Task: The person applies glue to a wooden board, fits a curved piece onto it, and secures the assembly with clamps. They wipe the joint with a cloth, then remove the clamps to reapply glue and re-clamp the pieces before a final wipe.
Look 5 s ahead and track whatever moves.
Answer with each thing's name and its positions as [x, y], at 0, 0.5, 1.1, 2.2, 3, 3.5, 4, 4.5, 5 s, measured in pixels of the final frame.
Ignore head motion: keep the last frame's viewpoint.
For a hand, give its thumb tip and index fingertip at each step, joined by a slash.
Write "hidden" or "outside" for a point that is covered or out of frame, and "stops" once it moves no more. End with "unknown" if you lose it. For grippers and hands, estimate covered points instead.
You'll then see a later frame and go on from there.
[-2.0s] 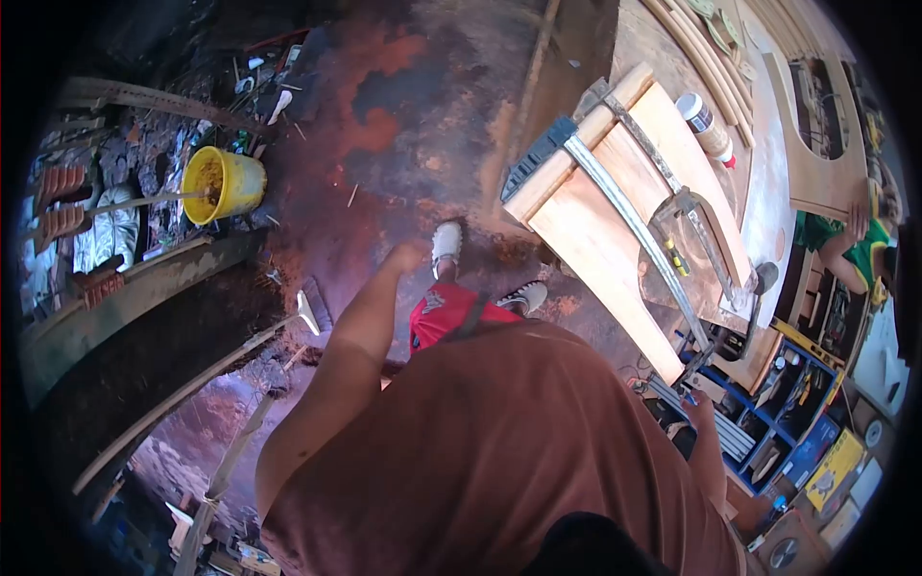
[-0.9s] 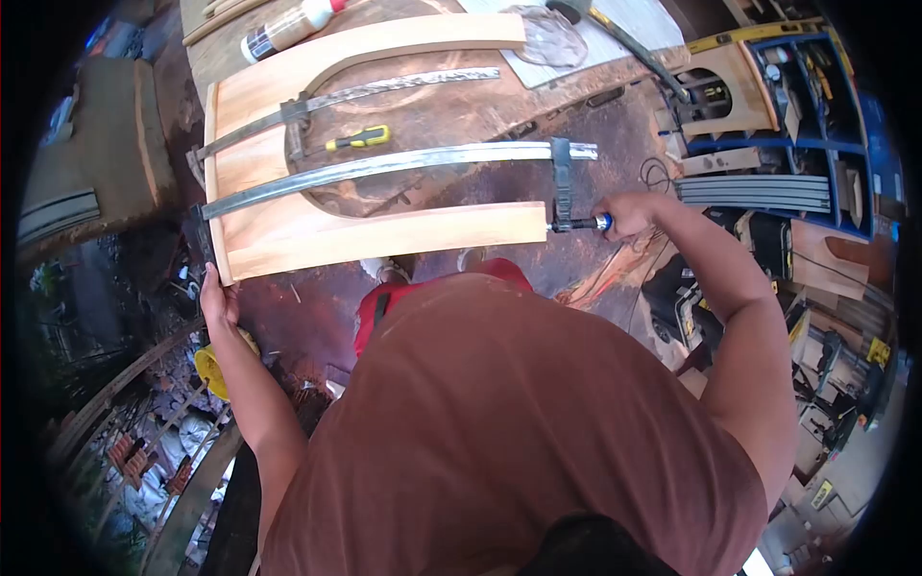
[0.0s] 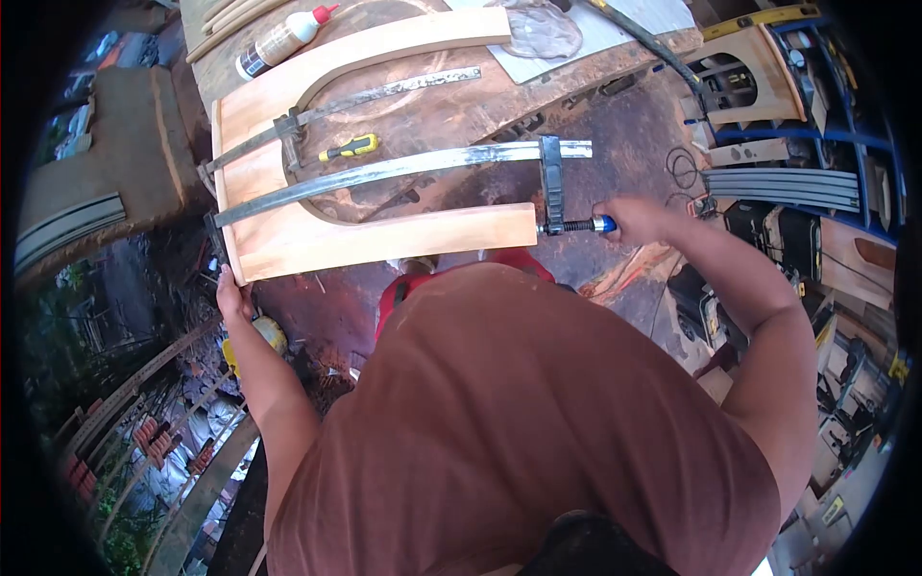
long steel bar clamp with blue handle: [408, 166] [406, 163] [407, 162] [413, 163] [405, 170] [393, 161] [389, 155] [378, 155] [390, 155]
left hand: [225, 262]/[235, 258] [225, 263]/[235, 258] [226, 262]/[237, 257] [223, 262]/[236, 259] [226, 261]/[236, 257] [221, 261]/[230, 257] [225, 261]/[236, 252] [229, 261]/[236, 257] [331, 189]/[297, 165]
right hand: [611, 242]/[605, 230] [614, 247]/[613, 236] [612, 231]/[616, 220] [611, 237]/[619, 220] [610, 244]/[598, 227] [615, 232]/[611, 216] [606, 229]/[603, 210] [595, 239]/[594, 222] [602, 241]/[603, 232]

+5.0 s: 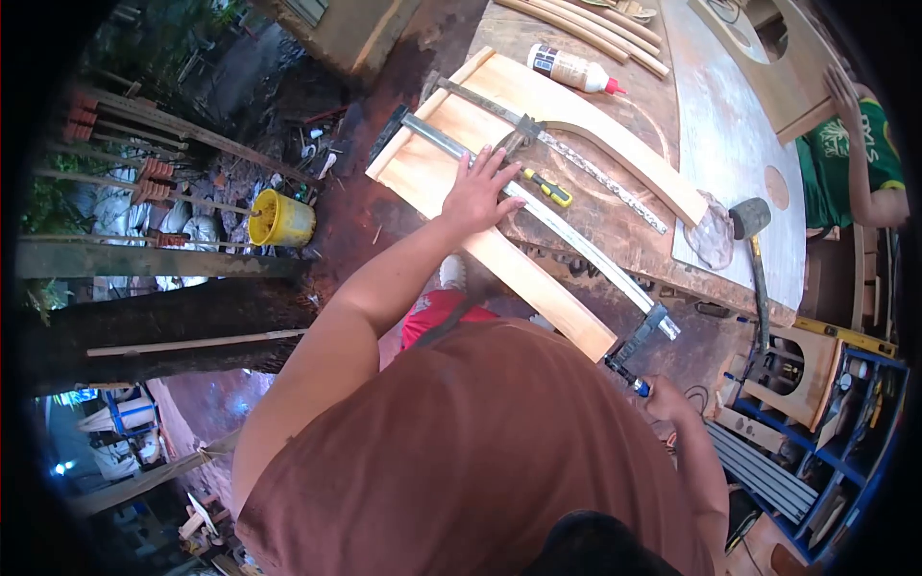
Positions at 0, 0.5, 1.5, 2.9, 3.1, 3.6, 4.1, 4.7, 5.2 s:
long steel bar clamp with blue handle: [542, 213] [541, 217] [552, 230] [547, 224] [541, 213] [537, 202] [543, 195] [550, 206] [549, 223]

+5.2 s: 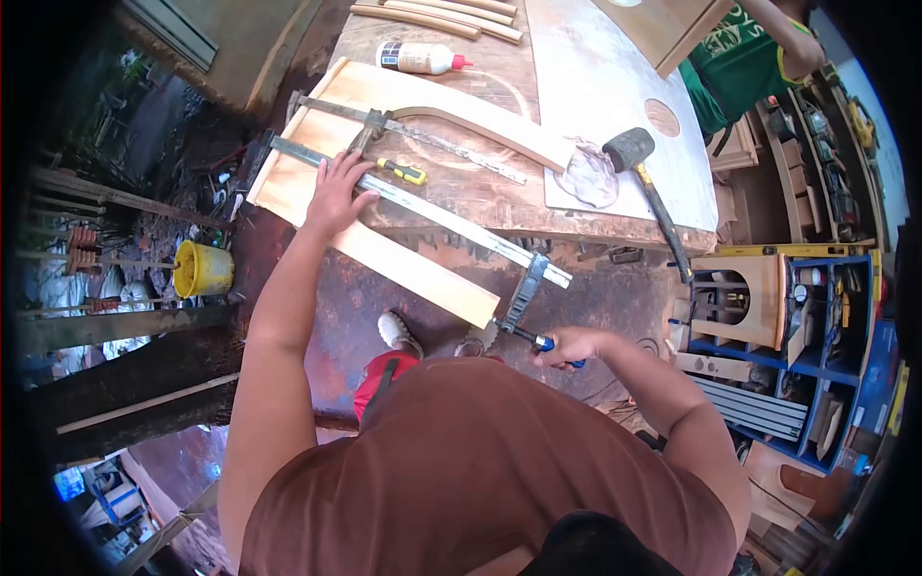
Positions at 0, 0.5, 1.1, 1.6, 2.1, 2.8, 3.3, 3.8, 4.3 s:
long steel bar clamp with blue handle: [418, 206] [422, 203] [413, 171] stops
crumpled off-white cloth: [589, 174] [589, 174] [576, 180] [486, 192] [280, 230] [271, 230] [270, 242] [261, 259] [284, 268]
left hand: [376, 189]/[372, 160] [372, 191]/[367, 161] [371, 194]/[360, 161] [295, 241]/[300, 221] [284, 308]/[290, 308] [286, 316]/[291, 317] [272, 296]/[285, 295] [213, 262]/[247, 246] [236, 252]/[244, 240]
right hand: [538, 363]/[541, 362] [539, 363]/[545, 352] [572, 185]/[579, 164] [465, 170]/[472, 176] [273, 218]/[269, 219] [262, 222]/[262, 215] [253, 239]/[262, 221] [265, 253]/[257, 232] [271, 249]/[276, 250]

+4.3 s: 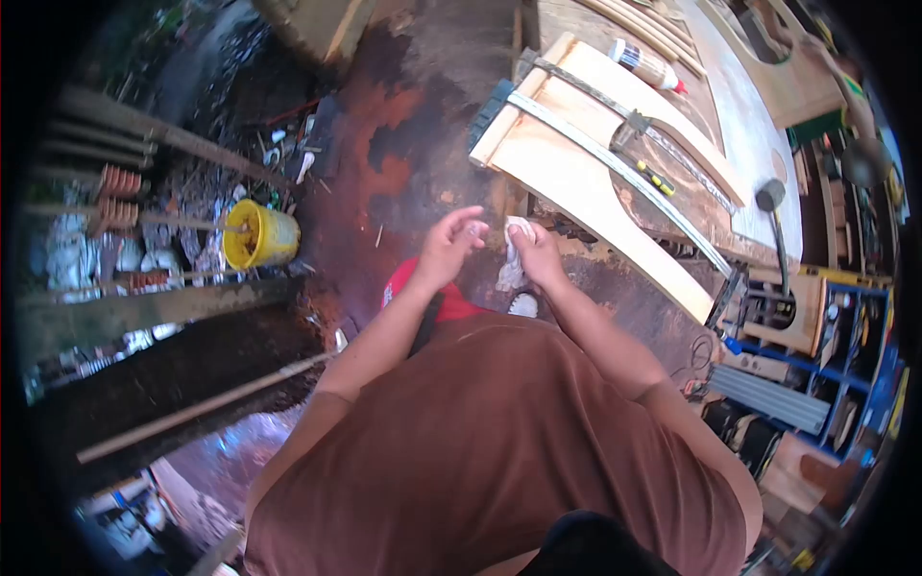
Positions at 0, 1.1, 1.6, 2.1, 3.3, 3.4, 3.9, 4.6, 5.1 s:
crumpled off-white cloth: [516, 251] [474, 196] [455, 179] [439, 170] [468, 83] [463, 81] [447, 101] [495, 120] [497, 113]
left hand: [475, 223]/[479, 208] [530, 136]/[548, 132] [535, 126]/[557, 125] [531, 118]/[553, 117] [497, 82]/[499, 101] [490, 90]/[491, 101] [457, 96]/[457, 115] [544, 63]/[567, 71] [552, 86]/[573, 84]
right hand: [511, 226]/[508, 227] [484, 191]/[494, 189] [462, 177]/[472, 174] [469, 185]/[480, 175] [452, 100]/[479, 92] [430, 83]/[467, 84] [443, 110]/[464, 110] [498, 124]/[512, 129] [511, 119]/[517, 121]

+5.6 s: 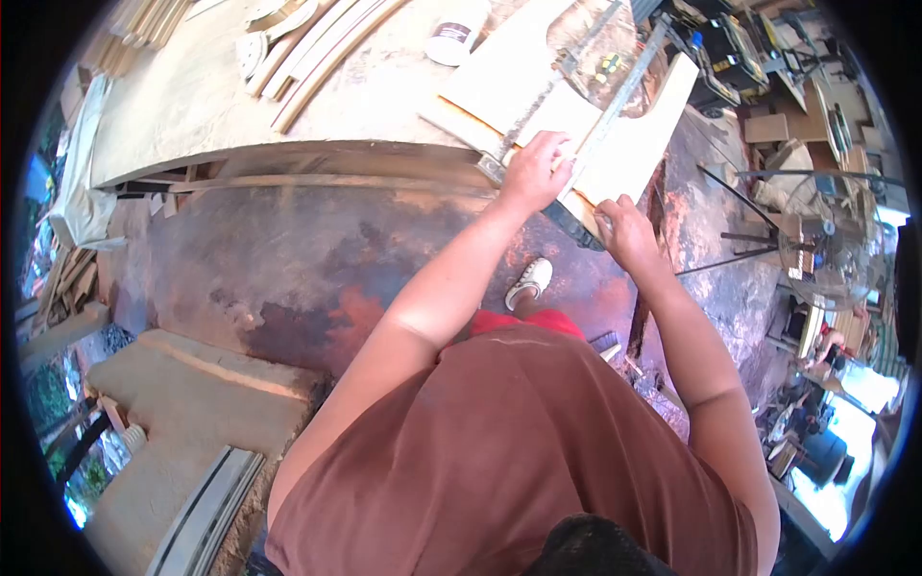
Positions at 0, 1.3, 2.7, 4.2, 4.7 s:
crumpled off-white cloth: [604, 223] [579, 200] [663, 265] [437, 100] [432, 100]
left hand: [571, 158]/[568, 137] [563, 144]/[562, 133] [593, 222]/[589, 218] [405, 163]/[403, 149] [427, 118]/[410, 106]
right hand: [601, 214]/[602, 210] [578, 193]/[580, 184] [658, 263]/[656, 250] [439, 94]/[438, 89] [426, 93]/[429, 89]

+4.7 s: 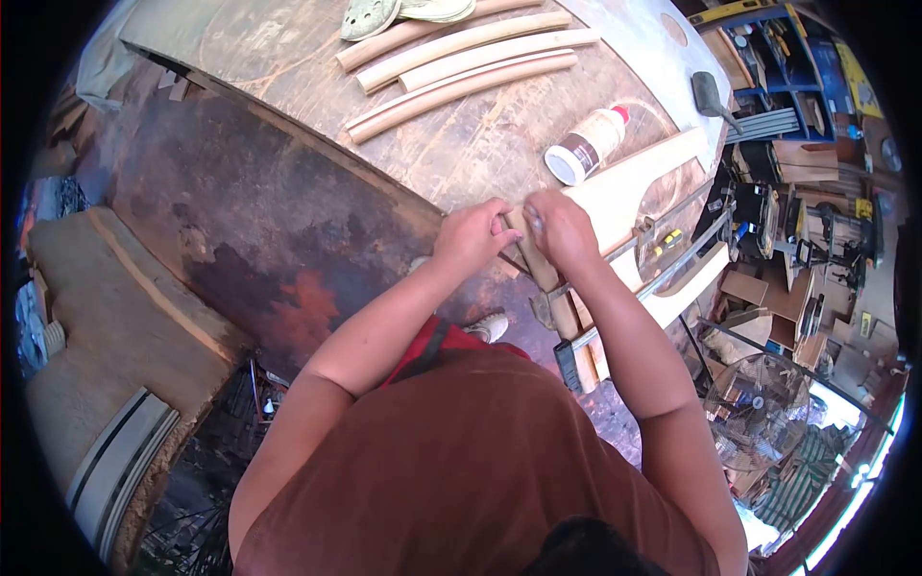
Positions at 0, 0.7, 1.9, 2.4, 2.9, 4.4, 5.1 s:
crumpled off-white cloth: [533, 220] [551, 202] [558, 199] [678, 389] [665, 426] [584, 396] [589, 409]
left hand: [517, 234]/[506, 206] [517, 231]/[489, 208] [521, 235]/[493, 220] [509, 247]/[499, 232] [544, 353]/[538, 329] [567, 440]/[574, 422] [460, 414]/[453, 388]
right hand: [531, 210]/[535, 207] [525, 195]/[524, 190] [541, 178]/[553, 174] [703, 372]/[688, 359] [683, 413]/[673, 403] [601, 381]/[593, 377] [594, 409]/[602, 389]

